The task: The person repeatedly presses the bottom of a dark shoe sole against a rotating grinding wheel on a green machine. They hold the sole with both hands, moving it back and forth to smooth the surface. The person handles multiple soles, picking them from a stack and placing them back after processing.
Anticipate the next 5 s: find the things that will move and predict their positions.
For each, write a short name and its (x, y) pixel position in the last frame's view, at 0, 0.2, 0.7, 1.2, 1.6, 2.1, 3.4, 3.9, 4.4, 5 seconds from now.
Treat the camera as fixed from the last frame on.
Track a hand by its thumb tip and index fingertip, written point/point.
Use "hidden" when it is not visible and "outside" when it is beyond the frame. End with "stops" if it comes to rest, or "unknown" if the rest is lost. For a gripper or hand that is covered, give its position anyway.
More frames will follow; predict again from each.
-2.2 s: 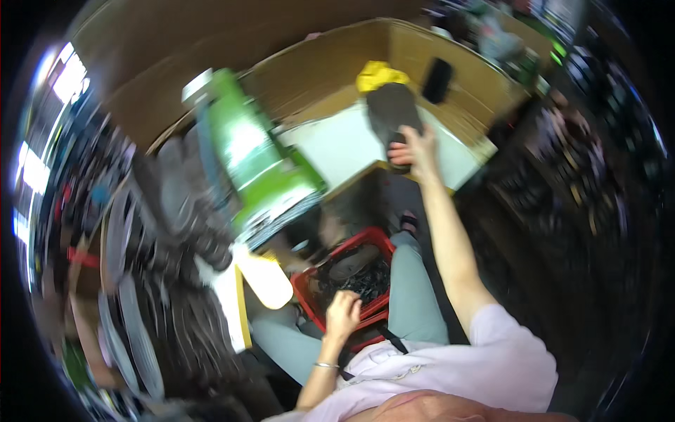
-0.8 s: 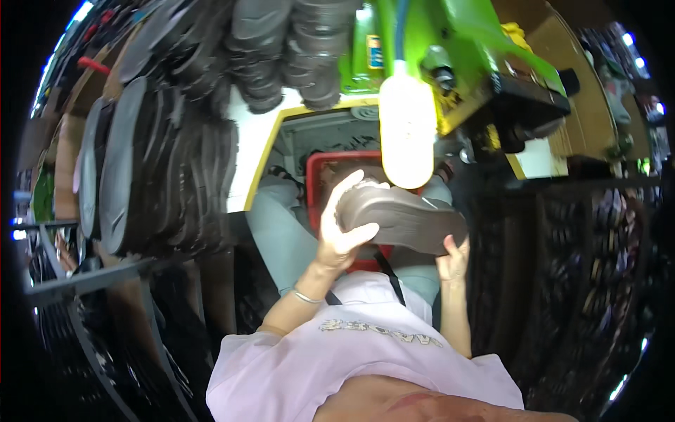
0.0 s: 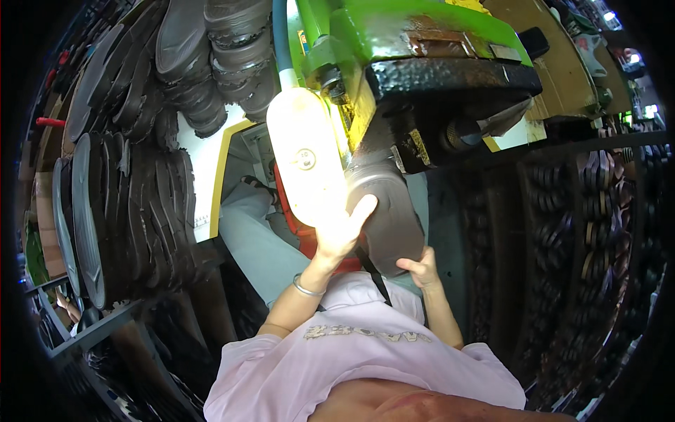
dark shoe sole: (388, 216) (392, 213) (395, 227) (387, 225) (390, 236) (411, 231) (420, 202) (425, 186) (422, 186) (390, 190)
left hand: (364, 198)/(356, 181) (361, 202)/(349, 182) (396, 207)/(379, 179) (360, 200)/(348, 187) (333, 202)/(334, 187) (363, 246)/(354, 197) (370, 203)/(359, 177) (368, 206)/(357, 178) (361, 208)/(348, 178) (315, 213)/(302, 182)
right hand: (398, 262)/(398, 243) (416, 250)/(419, 231) (381, 274)/(382, 252) (390, 274)/(392, 255) (415, 264)/(420, 246) (425, 265)/(429, 243) (467, 221)/(479, 203) (491, 177)/(498, 162) (492, 159)/(498, 141) (465, 176)/(476, 153)

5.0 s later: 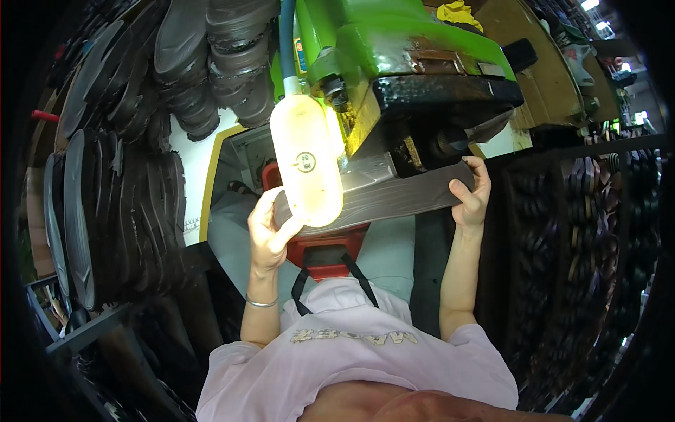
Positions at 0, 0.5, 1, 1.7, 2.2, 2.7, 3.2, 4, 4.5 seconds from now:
dark shoe sole: (378, 196) (426, 188) (429, 208) (392, 200) (367, 197) (335, 215) (373, 195) (348, 205) (352, 206)
left hand: (304, 219)/(292, 188) (359, 202)/(359, 181) (339, 222)/(340, 222) (337, 214)/(321, 183) (311, 201)/(302, 183) (280, 223)/(264, 209) (354, 205)/(339, 187) (310, 202)/(301, 190) (335, 207)/(326, 191)
right hand: (451, 183)/(461, 161) (496, 176)/(504, 161) (496, 185)/(506, 169) (461, 178)/(466, 164) (443, 176)/(448, 163) (402, 180)/(413, 161) (425, 178)/(438, 160) (388, 180)/(401, 159) (383, 186)/(398, 167)

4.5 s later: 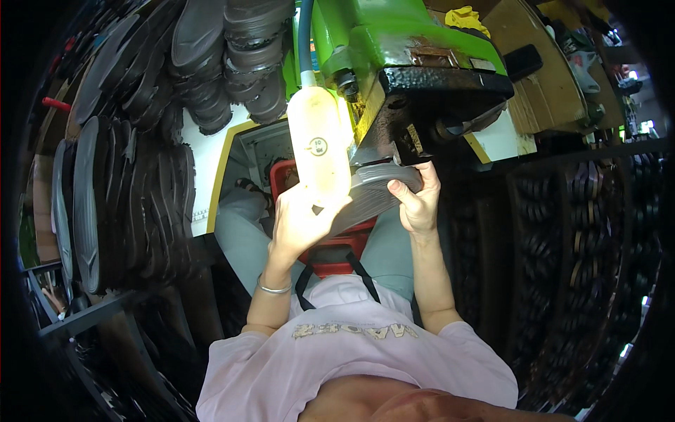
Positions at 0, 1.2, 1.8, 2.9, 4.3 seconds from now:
dark shoe sole: (359, 200) (336, 212) (366, 218) (422, 186) (415, 183)
left hand: (342, 202)/(334, 186) (319, 204)/(310, 192) (352, 195)/(347, 182) (365, 192)/(360, 173) (358, 199)/(350, 177)
right hand: (388, 183)/(403, 165) (355, 184)/(367, 155) (364, 253)/(365, 233) (488, 164)/(482, 154) (490, 147)/(488, 131)

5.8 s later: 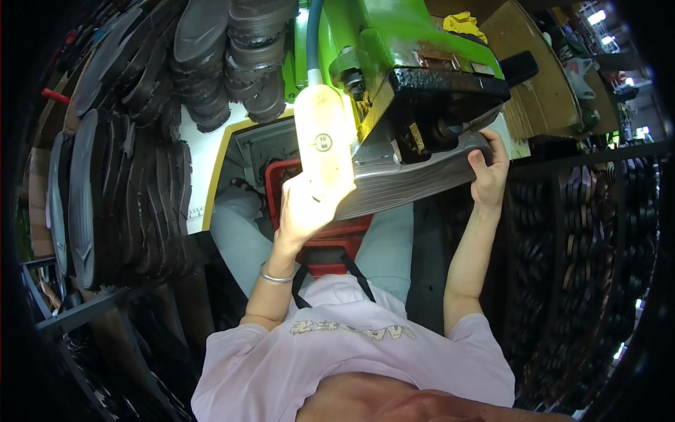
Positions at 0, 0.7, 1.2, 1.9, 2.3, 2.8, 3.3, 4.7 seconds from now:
dark shoe sole: (406, 179) (396, 188) (401, 199) (394, 187) (423, 184) (406, 183) (420, 194) (352, 197)
left hand: (347, 190)/(340, 172) (336, 193)/(338, 178) (340, 197)/(344, 193) (341, 196)/(329, 177) (368, 186)/(352, 158) (346, 191)/(337, 165) (342, 196)/(347, 183) (309, 184)/(290, 172)
right hand: (472, 151)/(473, 131) (468, 186)/(468, 156) (470, 196)/(474, 165) (481, 186)/(480, 159) (500, 168)/(494, 154) (486, 149)/(480, 137) (499, 169)/(495, 147) (406, 175)/(413, 151)

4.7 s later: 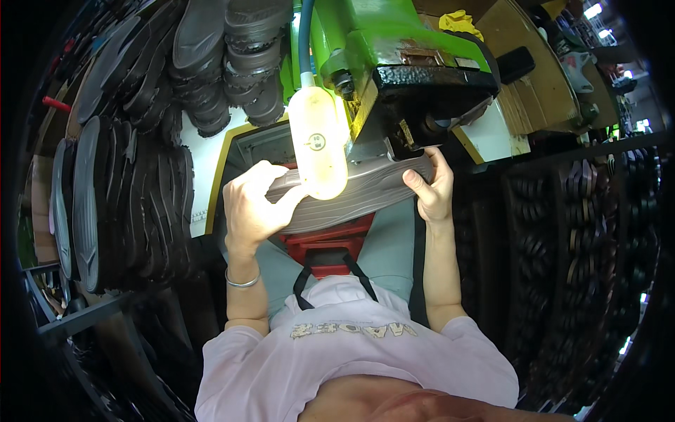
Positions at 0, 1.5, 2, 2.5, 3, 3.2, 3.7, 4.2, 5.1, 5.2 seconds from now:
dark shoe sole: (350, 197) (319, 219) (346, 204) (394, 220) (394, 66) (410, 62) hidden hidden hidden hidden
dark shoe sole: (256, 9) (256, 9) (256, 9) (256, 9) outside outside (303, 215) (371, 223) (405, 196) (406, 192)
left hand: (308, 185)/(289, 174) (289, 235)/(279, 222) (337, 209)/(329, 188) (301, 212)/(289, 192) (260, 35)/(255, 8) (240, 51)/(236, 20) (321, 280)/(289, 246) (374, 189)/(364, 189) (353, 201)/(344, 180) (347, 201)/(339, 179)
right hand: (404, 174)/(411, 150) (352, 196)/(361, 174) (377, 185)/(384, 165) (440, 187)/(443, 173) (395, 104)/(395, 97) (390, 104)/(385, 99) (330, 249)/(326, 223) (346, 280)/(344, 259) (466, 203)/(478, 188) (466, 192)/(478, 176)

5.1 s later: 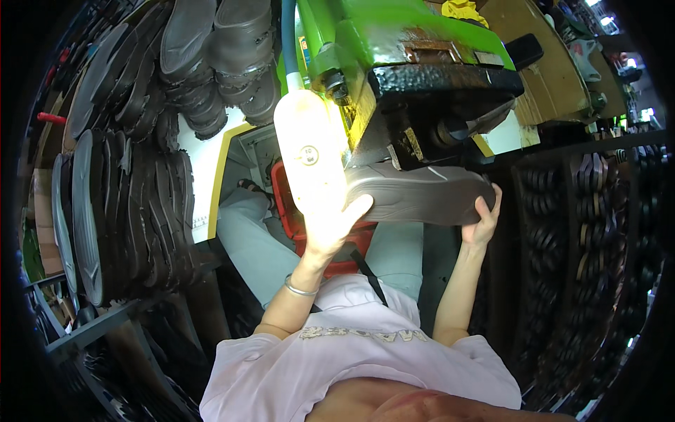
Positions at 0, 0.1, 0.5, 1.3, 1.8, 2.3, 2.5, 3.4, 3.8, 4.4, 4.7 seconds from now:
dark shoe sole: (413, 194) (414, 190) (428, 182) (372, 197) (379, 191) (351, 205) (350, 203) (343, 211) (350, 206) (338, 218) (347, 222)
left hand: (359, 201)/(349, 178) (353, 201)/(344, 178) (375, 197)/(366, 175) (299, 214)/(291, 185) (325, 203)/(314, 177) (287, 213)/(278, 189) (290, 216)/(282, 191) (312, 208)/(304, 192) (345, 200)/(337, 182) (322, 199)/(317, 192) (356, 191)/(349, 177)
right hand: (477, 199)/(489, 183) (476, 188)/(489, 171) (491, 168)/(500, 154) (449, 178)/(465, 161) (457, 172)/(472, 156) (418, 180)/(436, 161) (413, 184)/(431, 166) (388, 181)/(409, 160) (383, 184)/(404, 164) (354, 188)/(372, 149) (360, 190)/(378, 164)

